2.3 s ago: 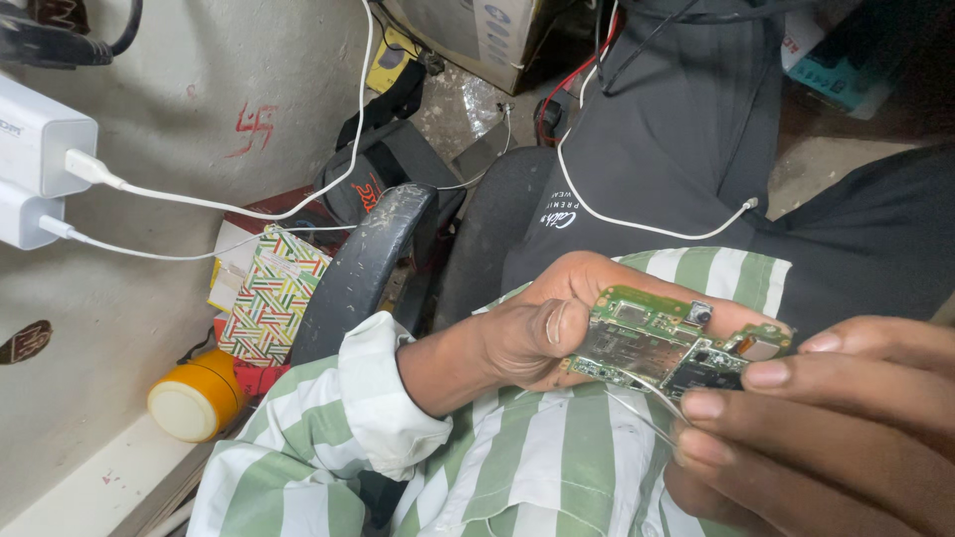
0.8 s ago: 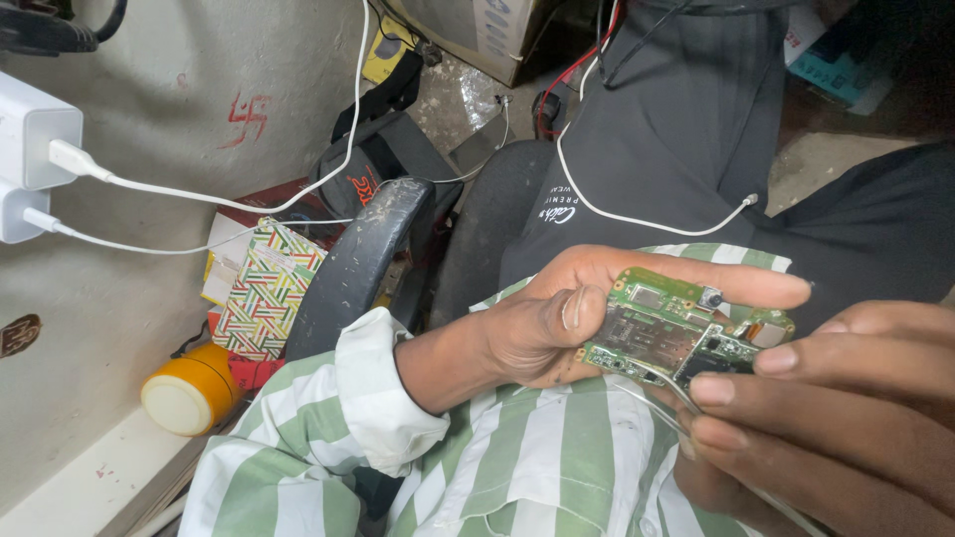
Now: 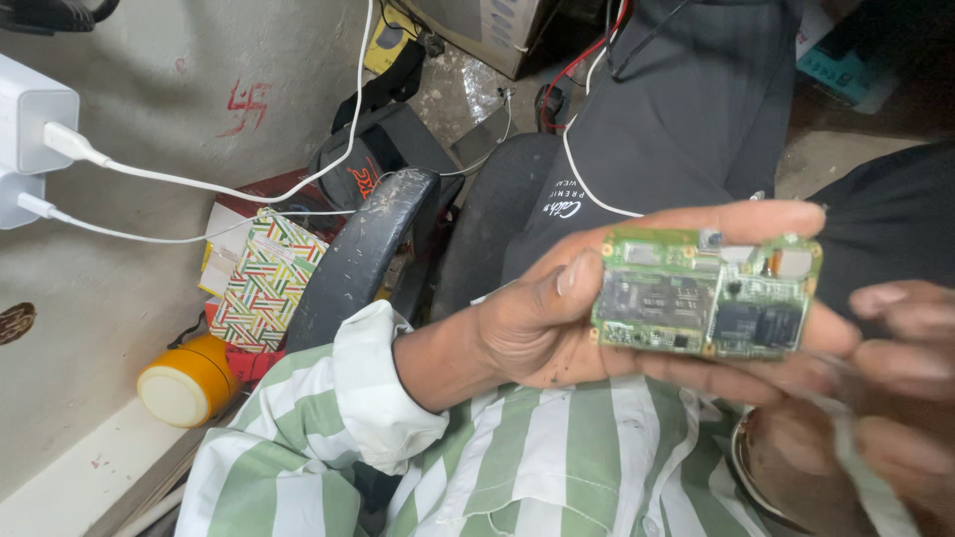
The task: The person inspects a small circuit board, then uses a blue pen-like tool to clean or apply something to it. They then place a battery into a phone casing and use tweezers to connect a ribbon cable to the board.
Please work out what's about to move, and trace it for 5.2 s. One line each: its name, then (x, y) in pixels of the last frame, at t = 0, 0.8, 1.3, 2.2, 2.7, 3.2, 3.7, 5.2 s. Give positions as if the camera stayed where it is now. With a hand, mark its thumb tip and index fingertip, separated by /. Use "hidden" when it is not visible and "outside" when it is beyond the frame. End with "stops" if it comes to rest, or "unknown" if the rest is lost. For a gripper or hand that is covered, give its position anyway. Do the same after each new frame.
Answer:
small green circuit board: (706, 295) (639, 269) (646, 279) (636, 281) (640, 278) (542, 257) (530, 188) (613, 165)
curved metal tweezers: (854, 455) (838, 430) (824, 426) (813, 430) (828, 434) outside hidden hidden
left hand: (589, 245)/(774, 215) (468, 287)/(690, 156) (485, 286)/(677, 162) (485, 281)/(687, 161) (485, 268)/(688, 157) (444, 219)/(622, 141) (540, 148)/(614, 113) (552, 136)/(708, 88)
right hand: (728, 416)/(793, 364) (671, 315)/(802, 194) (674, 309)/(786, 200) (668, 317)/(848, 237) (700, 334)/(825, 274) outside outside outside

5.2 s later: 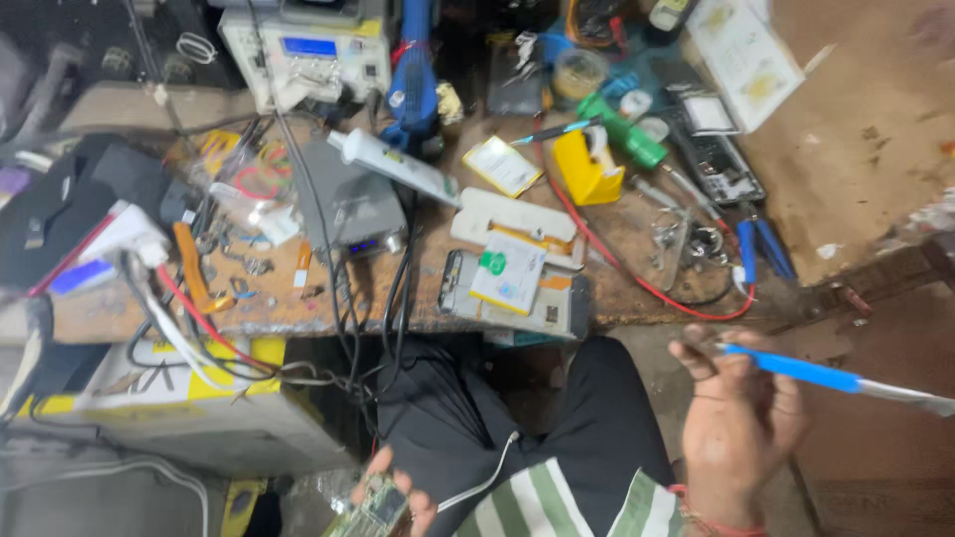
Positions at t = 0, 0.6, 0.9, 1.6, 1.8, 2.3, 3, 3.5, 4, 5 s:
small green circuit board: (373, 510) outside outside outside outside outside outside outside outside outside
blue pen-like cleaning brush: (828, 377) outside outside outside outside outside outside outside outside outside
left hand: (326, 527)/(391, 445) outside/(359, 498) outside/(340, 527) outside/(330, 531) outside/(333, 529) outside/(335, 533) outside outside outside/(331, 536) outside
right hand: (731, 362)/(750, 346) outside outside outside outside outside outside outside outside outside

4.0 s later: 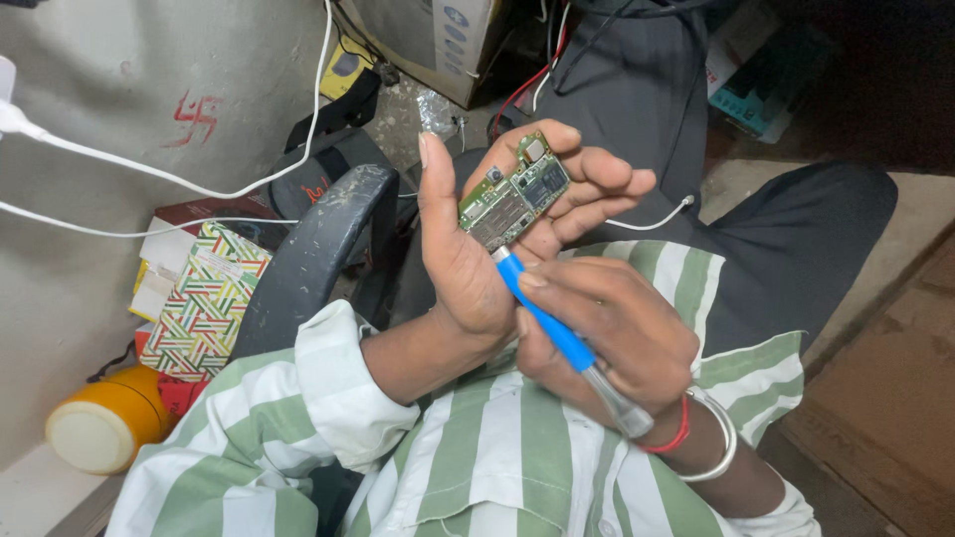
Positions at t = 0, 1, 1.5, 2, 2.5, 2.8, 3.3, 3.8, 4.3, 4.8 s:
small green circuit board: (513, 194) (515, 198) (520, 197) (520, 206) (530, 203) (516, 201) (500, 190) (476, 193) (488, 164) (543, 155)
blue pen-like cleaning brush: (569, 343) (634, 278) (601, 302) (634, 274) (613, 295) (601, 299) (599, 295) (829, 282) hidden hidden
left hand: (413, 143)/(561, 153) (420, 144)/(562, 161) (425, 141)/(577, 163) (434, 144)/(586, 166) (446, 141)/(590, 172) (426, 138)/(575, 158) (411, 133)/(553, 150) (393, 126)/(523, 132) (406, 85)/(534, 107) (469, 71)/(593, 105)
right hand: (541, 278)/(554, 247) (561, 265)/(573, 233) (572, 257)/(592, 224) (577, 247)/(600, 208) (577, 249)/(597, 211) (564, 251)/(590, 211) (551, 267)/(573, 227) (909, 270)/(824, 184) unknown

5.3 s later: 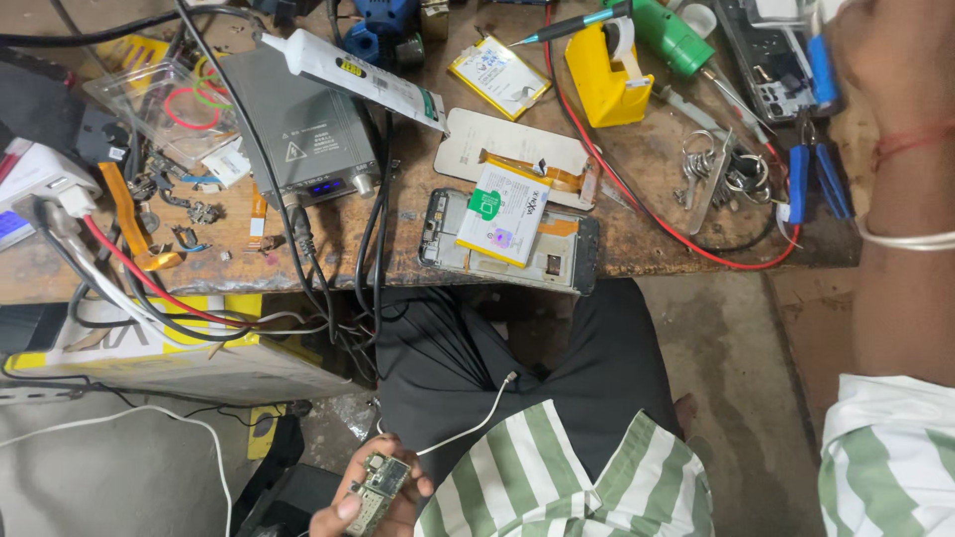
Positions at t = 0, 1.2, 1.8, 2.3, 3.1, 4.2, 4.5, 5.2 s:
small green circuit board: (376, 492) (486, 517) (503, 522) (488, 512) (487, 498) (502, 507) (473, 481) (445, 472)
left hand: (341, 494)/(390, 447) (469, 534)/outside outside outside/(475, 536) (480, 531)/(477, 524) (459, 523)/(466, 504) outside/(470, 500) (443, 508)/(450, 507)
right hand: (876, 7)/outside outside/(484, 472) outside/(484, 455) (536, 507)/(511, 472) (537, 483)/(510, 465) outside/(487, 461) (479, 528)/(482, 449) (497, 281)/(537, 233)

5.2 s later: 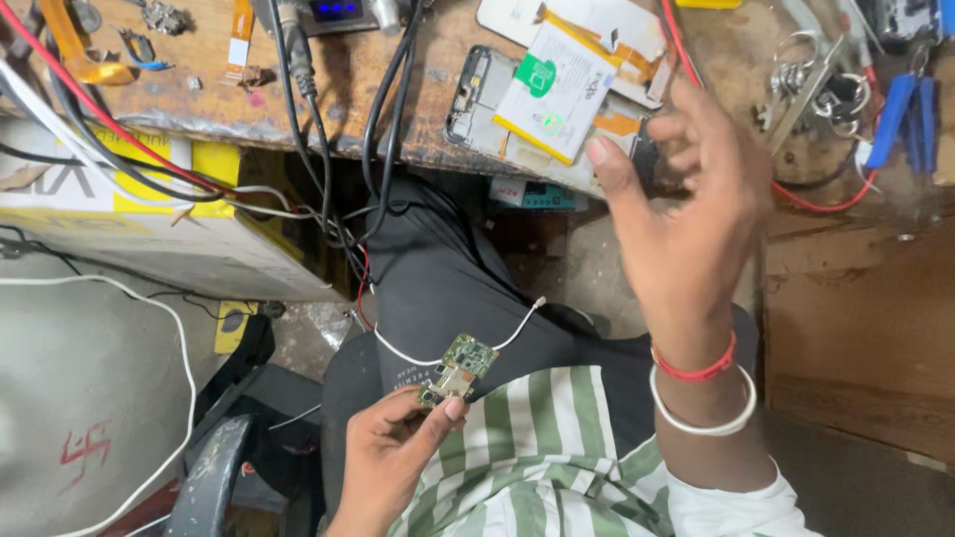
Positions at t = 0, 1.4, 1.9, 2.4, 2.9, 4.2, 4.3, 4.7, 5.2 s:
small green circuit board: (458, 373) (426, 373) (451, 315) (485, 203) (553, 241) (554, 288) (551, 288) (544, 285) (532, 272)
white and yellow phone battery with green tab: (555, 88) (766, 142) (720, 147) (721, 157) (676, 277) (638, 299) (636, 300) (626, 296) (607, 287)
phone display panel with orange ribbon cable: (577, 33) (575, 47) (603, 111) stops
left hand: (452, 409)/(459, 408) (442, 405)/(431, 379) (466, 351)/(453, 327) (509, 252)/(483, 216) (576, 283)/(561, 242) (583, 305)/(572, 295) (579, 304)/(569, 294) (572, 299)/(563, 293) (555, 287)/(557, 270)
right hand: (589, 156)/(672, 92) (793, 136)/(838, 83) (752, 137)/(750, 91) (731, 135)/(742, 101) (714, 240)/(690, 214) (602, 287)/(622, 259) (601, 285)/(621, 257) (593, 281)/(612, 250) (577, 269)/(598, 241)

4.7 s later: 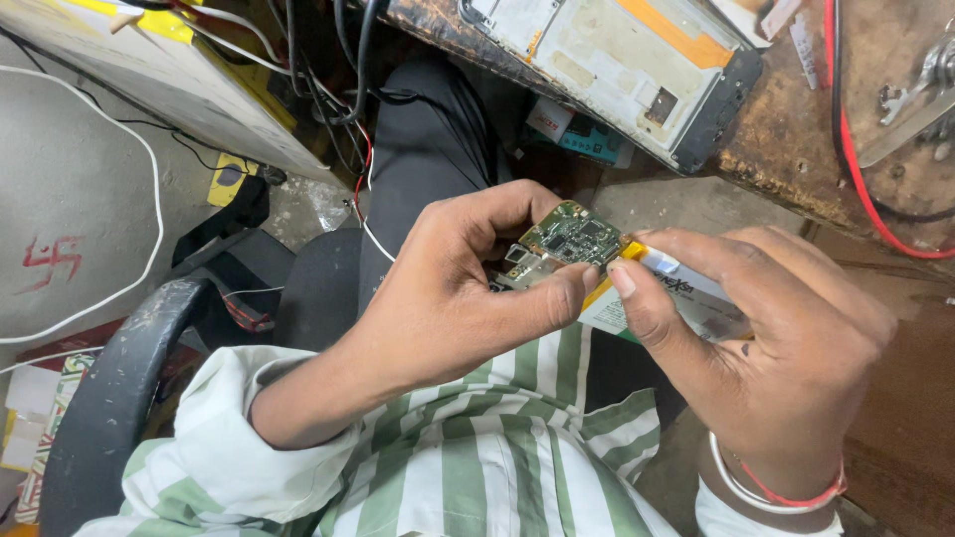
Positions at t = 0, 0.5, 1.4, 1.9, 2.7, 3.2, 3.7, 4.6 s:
small green circuit board: (558, 249) (548, 228) (578, 25) outside outside outside outside outside
white and yellow phone battery with green tab: (664, 301) (645, 282) (614, 126) (703, 87) (692, 45) (695, 29) (676, 42) outside
phone display panel with orange ribbon cable: (758, 15) (758, 15) (758, 15) (758, 15) outside outside outside (948, 140)
left hand: (590, 283)/(579, 266) (573, 261)/(582, 234) (606, 70)/(601, 67) (618, 42)/outside (570, 5)/outside outside outside outside
right hand: (626, 266)/(669, 231) (611, 243)/(655, 213) (641, 136)/(684, 70) (762, 31)/outside outside outside (698, 11)/outside (645, 68)/outside

